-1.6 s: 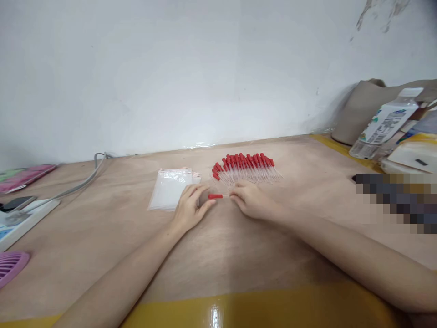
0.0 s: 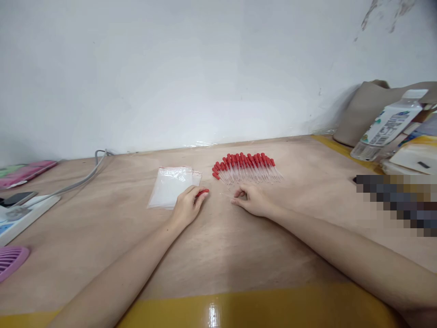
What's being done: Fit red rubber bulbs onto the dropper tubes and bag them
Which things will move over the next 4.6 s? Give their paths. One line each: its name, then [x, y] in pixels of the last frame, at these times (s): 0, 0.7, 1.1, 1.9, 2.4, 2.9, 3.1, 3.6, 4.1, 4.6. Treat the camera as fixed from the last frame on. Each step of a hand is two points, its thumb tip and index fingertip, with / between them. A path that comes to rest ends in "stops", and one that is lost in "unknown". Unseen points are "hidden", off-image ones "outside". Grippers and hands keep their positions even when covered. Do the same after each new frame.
red rubber bulb: [203, 192] [209, 196] [213, 204] [211, 203] [212, 206] [213, 206] [208, 195] [211, 162] [216, 166] [216, 166]
clear dropper tube: [232, 198] [224, 195] [226, 202] [227, 200] [226, 203] [225, 204] [222, 198] [219, 180] hidden hidden
left hand: [206, 192]/[209, 191] [213, 199]/[215, 197] [216, 206]/[219, 206] [217, 205]/[219, 204] [218, 208]/[220, 208] [219, 208]/[221, 205] [218, 200]/[216, 192] [216, 168]/[211, 161] [217, 160]/[212, 155] [182, 193]/[170, 183]
right hand: [233, 200]/[237, 197] [230, 196]/[229, 200] [232, 201]/[229, 206] [235, 200]/[231, 203] [230, 203]/[230, 208] [227, 203]/[231, 212] [225, 197]/[225, 208] [242, 197]/[239, 198] [243, 196]/[240, 198] [230, 192]/[235, 193]

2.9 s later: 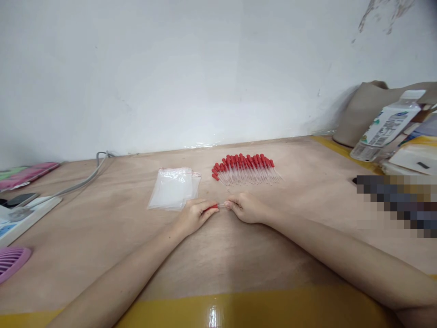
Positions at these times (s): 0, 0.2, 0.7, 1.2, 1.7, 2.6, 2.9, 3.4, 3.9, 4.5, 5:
red rubber bulb: [212, 207] [207, 196] [211, 163] [215, 167] [215, 167] hidden hidden hidden hidden hidden hidden
clear dropper tube: [225, 205] [222, 199] [218, 181] hidden hidden hidden hidden hidden hidden hidden hidden
clear zip bag: hidden hidden hidden hidden [173, 187] [212, 216] [211, 212] [216, 215] [224, 216] stops
dropper with red bulb: hidden hidden hidden hidden hidden hidden hidden [223, 170] [259, 188] [243, 205] [238, 213]
left hand: [218, 209]/[220, 207] [217, 201]/[215, 193] [216, 170]/[211, 162] [217, 161]/[212, 156] [182, 194]/[170, 185] [200, 247]/[212, 217] [216, 247]/[226, 220] [215, 252]/[228, 225] [215, 227]/[225, 210] [218, 234]/[223, 205] [222, 233]/[229, 207]
right hand: [227, 204]/[231, 213] [224, 198]/[224, 209] [241, 198]/[238, 200] [242, 198]/[240, 199] [230, 193]/[234, 194] [237, 182]/[238, 185] [215, 177]/[217, 176] [221, 169]/[223, 170] [256, 185]/[265, 171] [254, 202]/[254, 198] [251, 216]/[250, 210]

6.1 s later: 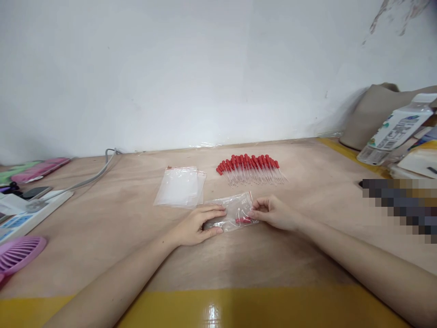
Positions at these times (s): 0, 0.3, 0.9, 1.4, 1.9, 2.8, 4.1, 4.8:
dropper with red bulb: hidden hidden [235, 157] [248, 158] [264, 189] [233, 211] stops
dropper with red bulb: hidden hidden hidden hidden hidden hidden [269, 174] [263, 190]
left hand: [221, 231]/[230, 213] [220, 229]/[227, 216] [217, 221]/[227, 213] [218, 222]/[226, 210] [218, 222]/[226, 204] stops
right hand: [247, 214]/[253, 216] [249, 204]/[254, 196] [231, 157]/[233, 156] [250, 143]/[249, 144] [273, 177]/[275, 180] [252, 200]/[249, 202] [276, 159]/[283, 159] [271, 186]/[273, 185]

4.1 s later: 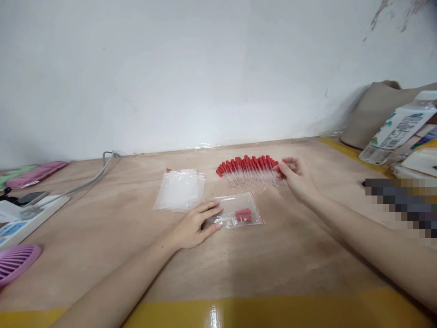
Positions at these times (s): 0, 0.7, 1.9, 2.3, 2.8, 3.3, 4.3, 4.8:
dropper with red bulb: [271, 177] [265, 193] [234, 212] stops
dropper with red bulb: hidden hidden [250, 158] [257, 160] [269, 188] [258, 197] [235, 208] [235, 208]
right hand: [278, 160]/[284, 160] [273, 188]/[275, 188] [246, 158]/[246, 157] [253, 149]/[253, 150] [278, 177]/[282, 180] [268, 193]/[270, 192] [255, 179]/[254, 179] [238, 166]/[242, 161]

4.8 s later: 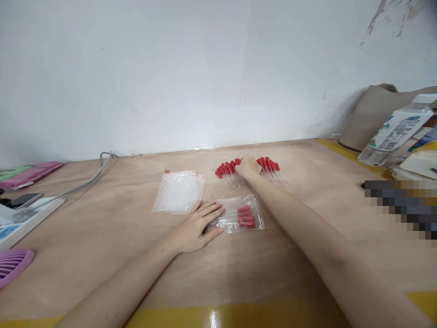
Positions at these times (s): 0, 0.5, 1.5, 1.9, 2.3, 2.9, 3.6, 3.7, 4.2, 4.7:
stack of clear zip bags: [178, 191] [178, 191] [178, 191] [178, 191] [178, 191] [178, 191] [159, 196] [158, 196] [163, 196] [163, 196]
clear zip bag: hidden [238, 215] [238, 215] [237, 215] [238, 215] [239, 209] [203, 183] stops
dropper with red bulb: [236, 224] [236, 224] [236, 224] [236, 224] [236, 224] [239, 222] [207, 179] stops
dropper with red bulb: [238, 164] [264, 179] [249, 201] [241, 204] [236, 204] [235, 201] hidden hidden hidden hidden
clear zip bag: hidden hidden hidden hidden hidden hidden hidden hidden [145, 201] [225, 216]
right hand: [238, 168]/[241, 162] [270, 172]/[275, 161] [254, 206]/[251, 203] [250, 201]/[252, 201] [251, 202]/[249, 204] [250, 200]/[257, 205] [206, 185]/[205, 180] [204, 192]/[202, 187] [248, 193]/[249, 192] [242, 176]/[240, 177]

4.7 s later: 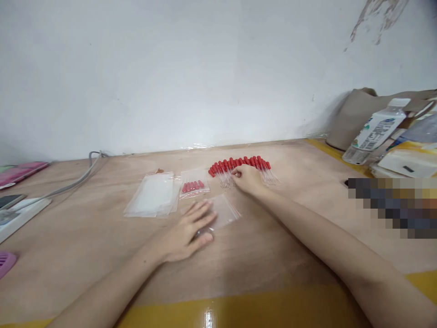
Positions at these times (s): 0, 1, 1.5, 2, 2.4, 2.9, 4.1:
clear zip bag: [216, 214] [228, 217] [231, 216] stops
dropper with red bulb: hidden [259, 183] [260, 193] [244, 213] [236, 217] [233, 221] [233, 223]
left hand: [210, 235]/[219, 213] [215, 230]/[226, 222] [216, 230]/[225, 211] [218, 230]/[226, 210] [222, 233]/[226, 209] [218, 225]/[225, 211] [217, 226]/[218, 225]
right hand: [234, 175]/[232, 176] [255, 187]/[262, 167] [259, 189]/[263, 184] [252, 217]/[246, 214] [250, 214]/[247, 215] [249, 216]/[250, 228] [248, 169]/[249, 172]

